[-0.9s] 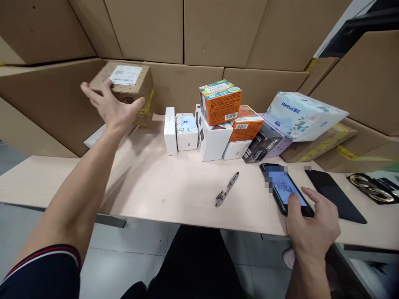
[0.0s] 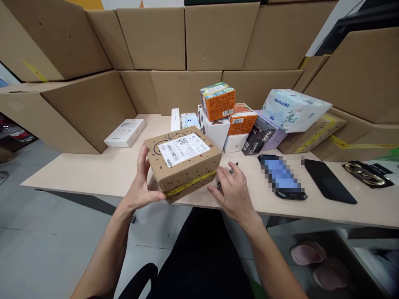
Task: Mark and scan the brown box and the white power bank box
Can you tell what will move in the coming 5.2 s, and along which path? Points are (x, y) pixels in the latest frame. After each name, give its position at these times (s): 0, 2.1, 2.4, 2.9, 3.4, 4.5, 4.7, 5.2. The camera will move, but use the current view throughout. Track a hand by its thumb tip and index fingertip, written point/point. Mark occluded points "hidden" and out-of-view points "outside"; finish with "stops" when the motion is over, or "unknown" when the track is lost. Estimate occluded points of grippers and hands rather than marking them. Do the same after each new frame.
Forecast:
brown cardboard box with yellow tape: (183, 163) (187, 168) (187, 163) (187, 159) (187, 155) (194, 156) stops
pen: (231, 170) (231, 170) (231, 170) (231, 170) (225, 177) (269, 159) (246, 143) (240, 143)
left hand: (167, 197)/(146, 145) (159, 191)/(166, 165) (172, 187)/(163, 156) (169, 179)/(162, 155) (165, 164)/(151, 142) (172, 156)/(168, 143) stops
right hand: (207, 187)/(212, 168) (212, 197)/(217, 165) (212, 191)/(215, 165) (214, 191)/(214, 165) (231, 178)/(224, 173) (241, 150)/(238, 147) (218, 144)/(217, 150) (213, 144)/(212, 154)

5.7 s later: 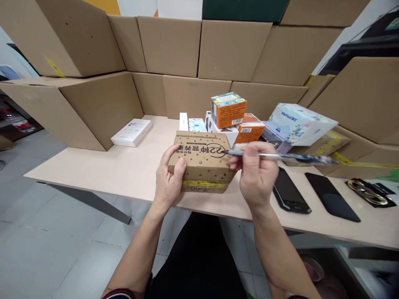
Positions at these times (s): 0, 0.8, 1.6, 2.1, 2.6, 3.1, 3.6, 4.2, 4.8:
brown cardboard box with yellow tape: (203, 161) (204, 162) (204, 163) (195, 168) (195, 168) (195, 168) (195, 168) (195, 168) (202, 164)
pen: (279, 157) (229, 178) stops
black handheld scanner: (288, 190) (288, 190) (273, 187) (267, 206) (251, 205) (247, 197) (241, 189) (257, 182) (284, 191)
left hand: (184, 158)/(179, 146) (184, 160)/(179, 146) (183, 159)/(177, 144) (221, 182)/(236, 174) (220, 172)/(240, 164) (217, 171)/(235, 161) (212, 171)/(230, 160) (215, 176)/(234, 166) (188, 179)/(181, 160)
right hand: (250, 148)/(244, 152) (246, 176)/(243, 165) (264, 193)/(290, 176) (250, 205)/(286, 170) (240, 206)/(278, 167) (237, 203)/(278, 165) (233, 201)/(275, 166) (246, 197)/(297, 167) (274, 196)/(305, 184)

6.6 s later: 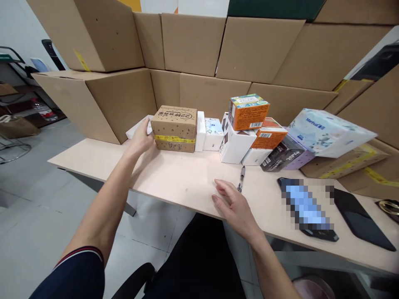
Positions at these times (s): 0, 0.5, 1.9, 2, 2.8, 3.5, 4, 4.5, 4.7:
white power bank box: (138, 145) (137, 151) (216, 160) (216, 162) (217, 163) (214, 176) (215, 175) (212, 178) (214, 178)
pen: (242, 178) (242, 178) (242, 178) (242, 178) (242, 178) (242, 178) (242, 178) (248, 182) (249, 183)
right hand: (214, 195)/(212, 182) (214, 197)/(211, 185) (240, 180)/(251, 162) (239, 180)/(248, 163) (239, 181)/(247, 165) (244, 183)/(243, 170) (243, 183)/(238, 170) (255, 186)/(241, 174) (254, 187)/(243, 182)

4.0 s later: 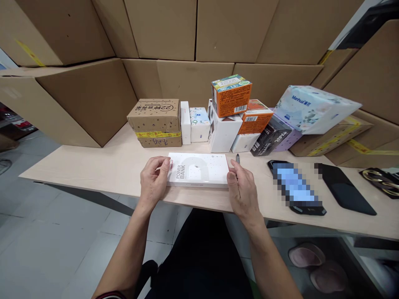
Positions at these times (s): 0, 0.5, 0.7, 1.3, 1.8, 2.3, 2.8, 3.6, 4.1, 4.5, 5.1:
white power bank box: (198, 169) (199, 172) (202, 172) (209, 175) (206, 177) (206, 177) (206, 177) (210, 175) stops
pen: (238, 159) (237, 171) (239, 172) (266, 166) (223, 157) (219, 159) (216, 160) (256, 165) (239, 171) (236, 163) (236, 163)
black handheld scanner: (295, 187) (295, 187) (295, 187) (295, 187) (295, 187) (295, 187) (295, 187) (295, 187) (295, 187) (291, 185) (288, 182)
left hand: (168, 160)/(171, 161) (167, 164)/(168, 156) (169, 165)/(171, 154) (179, 170)/(184, 164) stops
right hand: (230, 173)/(226, 160) (245, 173)/(231, 163) (245, 175)/(233, 171) (248, 150)/(250, 151) (204, 156)/(206, 159) (201, 159)/(203, 164) (201, 160)/(203, 165) (249, 157)/(244, 148) (247, 168)/(239, 156) (275, 189)/(310, 175) (276, 190)/(310, 175)

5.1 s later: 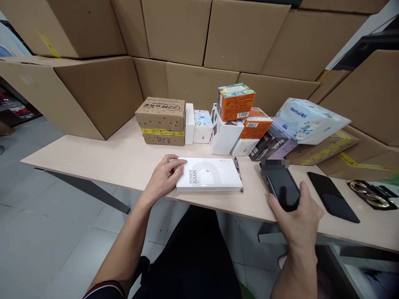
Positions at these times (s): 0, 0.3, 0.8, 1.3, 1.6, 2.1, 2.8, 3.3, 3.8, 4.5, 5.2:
white power bank box: (209, 174) (209, 174) (201, 174) (199, 174) (200, 174) (200, 174) (199, 173) (199, 173) (201, 174) (209, 174) (142, 174)
black handheld scanner: (282, 186) (261, 177) (221, 174) (217, 174) (217, 174) (217, 174) (216, 173) (217, 174) (220, 175) (282, 188) (283, 188)
left hand: (181, 166)/(186, 164) (178, 164)/(182, 164) (197, 184)/(203, 171) (199, 185)/(205, 169) (198, 185)/(205, 171) (198, 185)/(205, 170) (199, 185)/(204, 172) (198, 185)/(204, 170) (197, 185)/(203, 170) (192, 190)/(192, 160) (128, 195)/(123, 175)
right hand: (271, 193)/(302, 181) (245, 190)/(278, 177) (213, 188)/(238, 171) (212, 188)/(235, 170) (212, 188)/(236, 170) (212, 189)/(235, 170) (213, 189)/(234, 170) (212, 189)/(235, 171) (214, 189)/(239, 170) (272, 195)/(298, 183) (277, 190)/(286, 182)

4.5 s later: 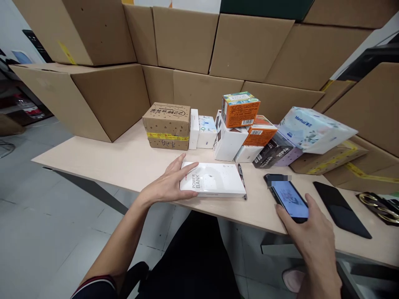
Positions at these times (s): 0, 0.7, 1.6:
white power bank box: (213, 179) (146, 176) hidden
left hand: (195, 195)/(196, 164) (132, 197)/(128, 178) unknown
right hand: (277, 204)/(304, 193) (282, 199)/(292, 192) (277, 200)/(277, 195)

